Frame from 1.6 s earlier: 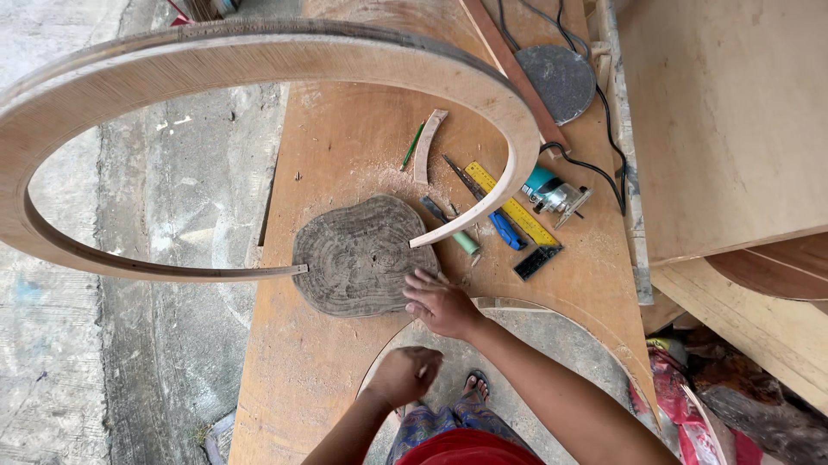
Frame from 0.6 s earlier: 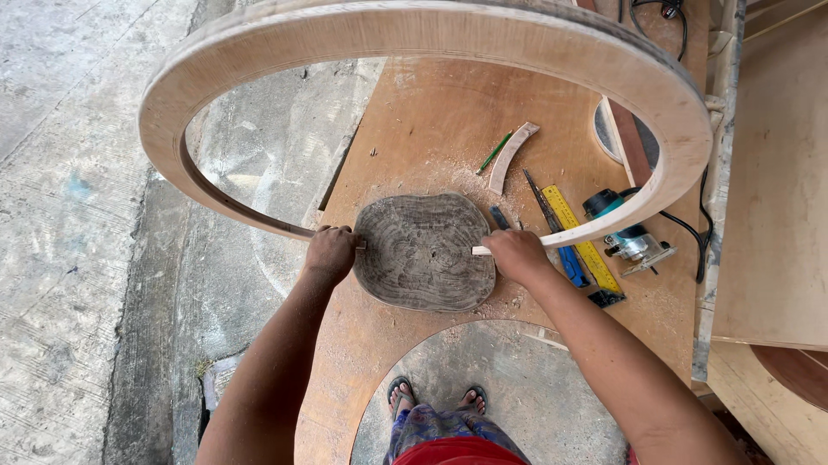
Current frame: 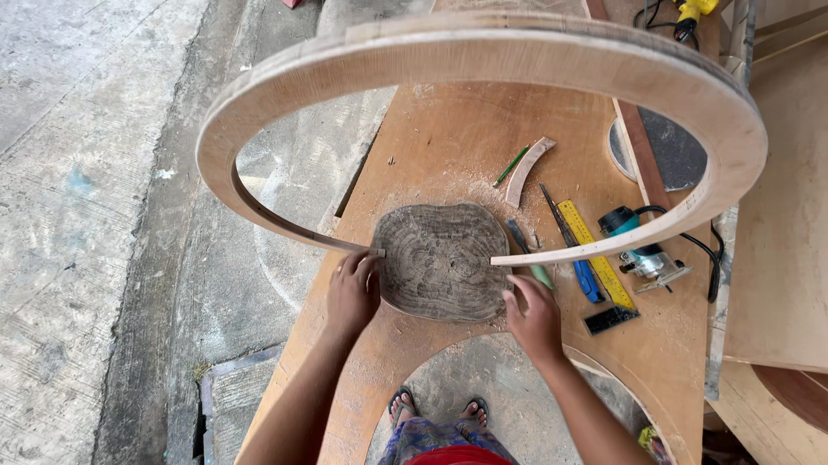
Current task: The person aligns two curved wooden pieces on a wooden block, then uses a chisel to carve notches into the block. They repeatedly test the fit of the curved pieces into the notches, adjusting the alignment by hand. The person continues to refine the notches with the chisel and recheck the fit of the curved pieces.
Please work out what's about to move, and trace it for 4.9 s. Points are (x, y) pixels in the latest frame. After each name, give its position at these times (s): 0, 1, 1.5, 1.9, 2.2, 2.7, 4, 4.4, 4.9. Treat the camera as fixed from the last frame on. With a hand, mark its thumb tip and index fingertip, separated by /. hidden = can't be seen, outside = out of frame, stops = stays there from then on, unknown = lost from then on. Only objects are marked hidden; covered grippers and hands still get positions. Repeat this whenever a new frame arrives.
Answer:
large open plywood ring: (492, 52) (365, 56) (487, 17) (487, 17) (487, 17) (487, 17) outside outside outside
gray log slice block: (441, 261) (425, 215) (429, 177) (429, 177) (429, 177) (429, 177) (429, 177) (434, 178) (460, 178)
left hand: (382, 271)/(379, 255) (337, 251)/(351, 250) (427, 244)/(426, 244) (385, 277)/(382, 275) (438, 343)/(432, 335) (446, 355)/(435, 354) (424, 279)/(423, 250) (460, 294)/(463, 260) (421, 210)/(414, 189)
right hand: (506, 292)/(511, 279) (442, 258)/(475, 242) (501, 216)/(500, 216) (516, 316)/(502, 313) (514, 314)/(500, 312) (537, 348)/(521, 349) (435, 294)/(461, 258) (479, 280)/(487, 265) (576, 240)/(604, 238)

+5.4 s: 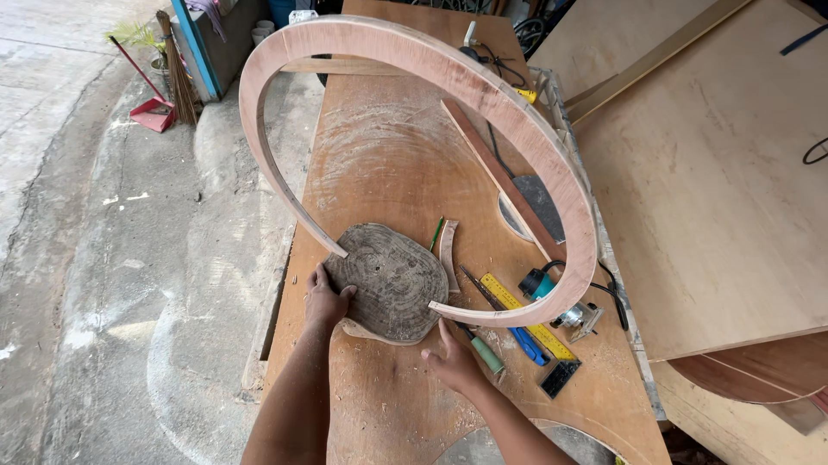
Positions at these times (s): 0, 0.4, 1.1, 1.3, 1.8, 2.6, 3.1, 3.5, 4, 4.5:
large open plywood ring: (446, 65) (379, 77) (337, 109) (320, 121) (337, 119) (289, 141) (285, 171) (291, 170) (323, 163) (320, 156)
gray log slice block: (387, 282) (377, 306) (365, 345) stops
left hand: (354, 290)/(319, 267) (355, 332)/(305, 329) (301, 386)/(280, 386) (302, 364)/(290, 375) (302, 365)/(292, 381) (292, 368)/(281, 397) (290, 364)/(279, 392) (293, 366)/(284, 389) (312, 349)/(290, 389) (312, 349)/(289, 388)
right hand: (423, 355)/(441, 319) (431, 351)/(442, 318) (412, 370)/(414, 333) (416, 375)/(415, 338) (411, 373)/(412, 337) (418, 298)/(426, 298) (425, 301)/(433, 311) (419, 318)/(424, 315) (410, 322)/(436, 314) (412, 325)/(427, 311)

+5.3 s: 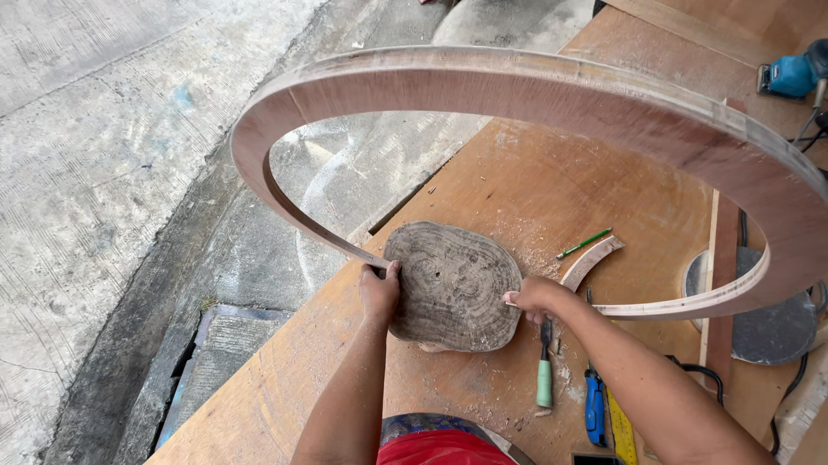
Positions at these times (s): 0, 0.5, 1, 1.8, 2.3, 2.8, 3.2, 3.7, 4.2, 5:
large open plywood ring: (543, 90) (549, 77) (528, 74) outside outside (446, 80) (420, 121) (411, 142) (415, 138) (425, 134)
left hand: (396, 259)/(377, 268) (408, 265)/(379, 271) (408, 262)/(378, 270) (396, 264)/(385, 259) (342, 221)/(337, 233) (363, 257)/(353, 263) (385, 287)/(389, 295) (469, 331)/(478, 345) (470, 339)/(466, 321) (501, 342)/(487, 326)
right hand: (507, 295)/(523, 309) (499, 299)/(523, 311) (491, 298)/(527, 297) (495, 311)/(513, 301) (528, 330)/(526, 306) (541, 285)/(536, 277) (558, 270)/(553, 235) (524, 327)/(524, 316) (532, 330)/(529, 325) (497, 338)/(519, 327)

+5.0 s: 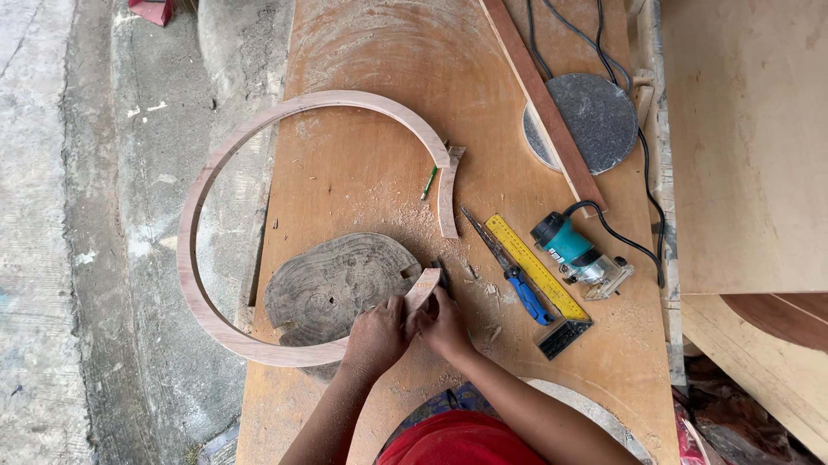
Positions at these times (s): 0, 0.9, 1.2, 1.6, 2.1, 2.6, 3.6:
large open plywood ring: (197, 196) (163, 315) (171, 299) (164, 271) (169, 285) (149, 294) (137, 277)
chisel with pale green handle: (441, 274) (452, 294) (484, 296) (477, 293) (476, 303) (467, 320) (432, 311)
left hand: (417, 314)/(400, 308) (399, 290)/(379, 283) (420, 274)/(398, 268) (439, 278)/(418, 259) (424, 290)/(405, 253) (408, 299)/(393, 272) (413, 287)/(400, 259)
right hand: (415, 311)/(427, 285) (455, 303)/(452, 291) (491, 308)/(481, 295) (477, 313)/(472, 296) (474, 299)/(479, 273) (456, 303)/(458, 282) (422, 283)/(417, 253)

